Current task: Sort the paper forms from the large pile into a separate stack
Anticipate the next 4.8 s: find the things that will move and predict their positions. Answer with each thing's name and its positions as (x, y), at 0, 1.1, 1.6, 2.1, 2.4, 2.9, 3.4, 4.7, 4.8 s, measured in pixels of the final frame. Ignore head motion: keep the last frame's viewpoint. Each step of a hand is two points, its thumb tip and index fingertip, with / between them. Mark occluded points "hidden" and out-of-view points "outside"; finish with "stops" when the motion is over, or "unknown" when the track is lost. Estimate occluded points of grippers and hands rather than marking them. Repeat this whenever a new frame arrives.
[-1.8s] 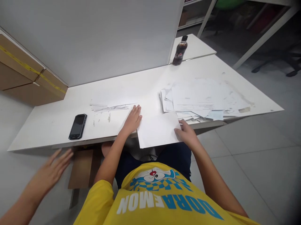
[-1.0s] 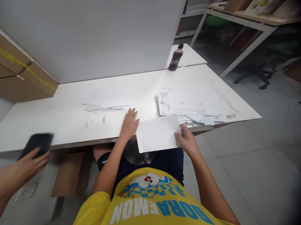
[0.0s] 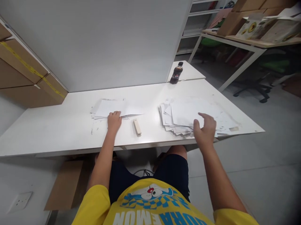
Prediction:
white forms with a short heading: (111, 108) (143, 131) (144, 138) (150, 131) (147, 128) (149, 134) (157, 144) (187, 116) (187, 116)
left hand: (120, 117)/(121, 112) (133, 140)/(140, 138) (140, 146)/(141, 147) (123, 141)/(122, 135) (130, 137)/(124, 129) (128, 141)/(128, 143) (134, 141)/(135, 134) (121, 116)/(116, 109) (119, 115)/(116, 111)
right hand: (196, 121)/(196, 114) (154, 134)/(153, 130) (154, 137)/(153, 134) (161, 129)/(161, 126) (161, 127)/(162, 123) (164, 135)/(162, 131) (171, 141)/(170, 136) (202, 115)/(204, 110) (200, 115)/(205, 109)

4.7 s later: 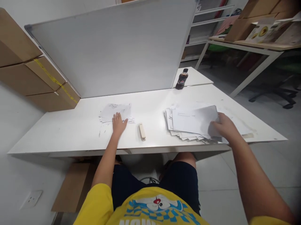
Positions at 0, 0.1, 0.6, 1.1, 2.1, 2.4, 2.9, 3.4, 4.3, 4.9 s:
forms with printed paragraphs: (116, 112) (116, 113) (118, 114) (118, 111) (147, 127) (151, 131) (154, 150) (163, 154) (163, 145) (192, 127)
left hand: (127, 119)/(123, 113) (125, 119)/(123, 115) (129, 121)/(125, 116) (113, 119)/(115, 116) (133, 132)/(129, 128) (133, 135)/(130, 131) (128, 146)/(127, 143) (146, 135)/(148, 127) (147, 137)/(149, 129) (126, 119)/(124, 117)
right hand: (210, 120)/(213, 115) (208, 120)/(214, 114) (185, 130)/(185, 123) (165, 139)/(163, 134) (163, 135)/(166, 127) (167, 136)/(165, 133) (172, 149)/(170, 148) (182, 155)/(178, 151) unknown

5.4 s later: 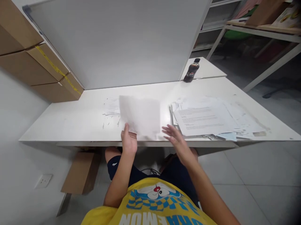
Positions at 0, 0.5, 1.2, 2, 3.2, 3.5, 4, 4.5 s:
forms with printed tables: (140, 117) (155, 120) (152, 142) (150, 146) (170, 144) stops
left hand: (127, 122)/(130, 120) (136, 117)/(137, 117) (120, 110)/(120, 110) (150, 157)/(160, 152) (146, 155)/(155, 147) (154, 161)/(157, 146) (150, 132)/(151, 123) (148, 131)/(150, 122)
right hand: (170, 135)/(167, 127) (163, 131)/(163, 132) (173, 141)/(165, 137) (174, 143)/(171, 135) (183, 137)/(180, 141) (183, 139)/(180, 141) (184, 137)/(182, 140) (187, 138)/(182, 139)

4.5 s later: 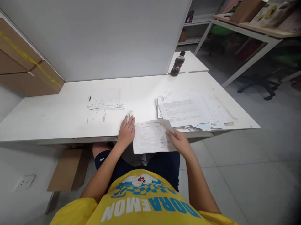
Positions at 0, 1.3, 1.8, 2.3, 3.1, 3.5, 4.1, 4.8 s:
cream stapler: (131, 117) (123, 115) (121, 114) (119, 111) (119, 111) (119, 111) (119, 111) (121, 114)
forms with printed tables: (153, 137) (183, 113) stops
forms with black edge marks: (105, 97) (107, 97) (138, 124) (137, 127) (141, 121) (148, 126) (145, 130) (139, 130)
left hand: (133, 126)/(135, 117) (103, 108)/(105, 105) (132, 123)/(135, 118) (108, 105)/(107, 105) (135, 129)/(128, 118) (128, 130)/(116, 122) (124, 132)/(112, 122) (123, 125)/(125, 117)
right hand: (168, 131)/(165, 131) (126, 123)/(122, 118) (148, 122)/(146, 120) (151, 125)/(148, 124) (155, 121)/(153, 122) (164, 122)/(162, 122) (162, 129)/(161, 127) (153, 129)/(153, 124)

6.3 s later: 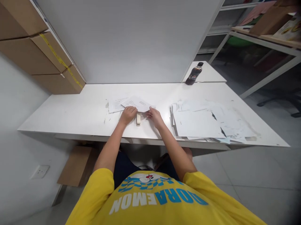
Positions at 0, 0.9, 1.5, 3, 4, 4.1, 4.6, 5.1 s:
forms with a bold title: (139, 104) (156, 123) (151, 137) (195, 121) stops
forms with columns of figures: hidden (124, 103) (124, 103) (124, 101) (159, 132) (161, 133) (169, 130) (172, 125)
left hand: (135, 110)/(137, 112) (137, 121)/(136, 119) (126, 127)/(126, 126) (123, 106)/(121, 102) (153, 145)/(155, 146) (153, 145)/(156, 147) (157, 150)/(149, 128) (142, 129)/(141, 125)
right hand: (149, 107)/(148, 110) (174, 124)/(173, 122) (167, 139)/(164, 133) (213, 125)/(220, 114) (172, 128)/(166, 126) (177, 124)/(167, 127) (177, 133)/(177, 132) (180, 133)/(182, 131)

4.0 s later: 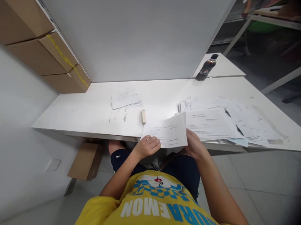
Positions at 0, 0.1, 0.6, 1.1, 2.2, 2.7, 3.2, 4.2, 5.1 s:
forms with columns of figures: (166, 133) (168, 134) (177, 130) (180, 125) (159, 139) (157, 138) (157, 135) (158, 136) (202, 125)
left hand: (158, 145)/(161, 147) (159, 145)/(162, 147) (163, 151)/(154, 127) (148, 129)/(146, 124) (135, 123)/(136, 120) (140, 124)/(145, 118) (141, 123)/(145, 117) (146, 126)/(146, 117) (122, 104)/(123, 106)
right hand: (180, 127)/(173, 126) (186, 124)/(174, 126) (185, 134)/(185, 132) (189, 134)/(191, 131) (175, 136)/(173, 132) (173, 134)/(172, 132) (174, 131)/(176, 137) (174, 131)/(173, 132) (197, 127)/(205, 116)

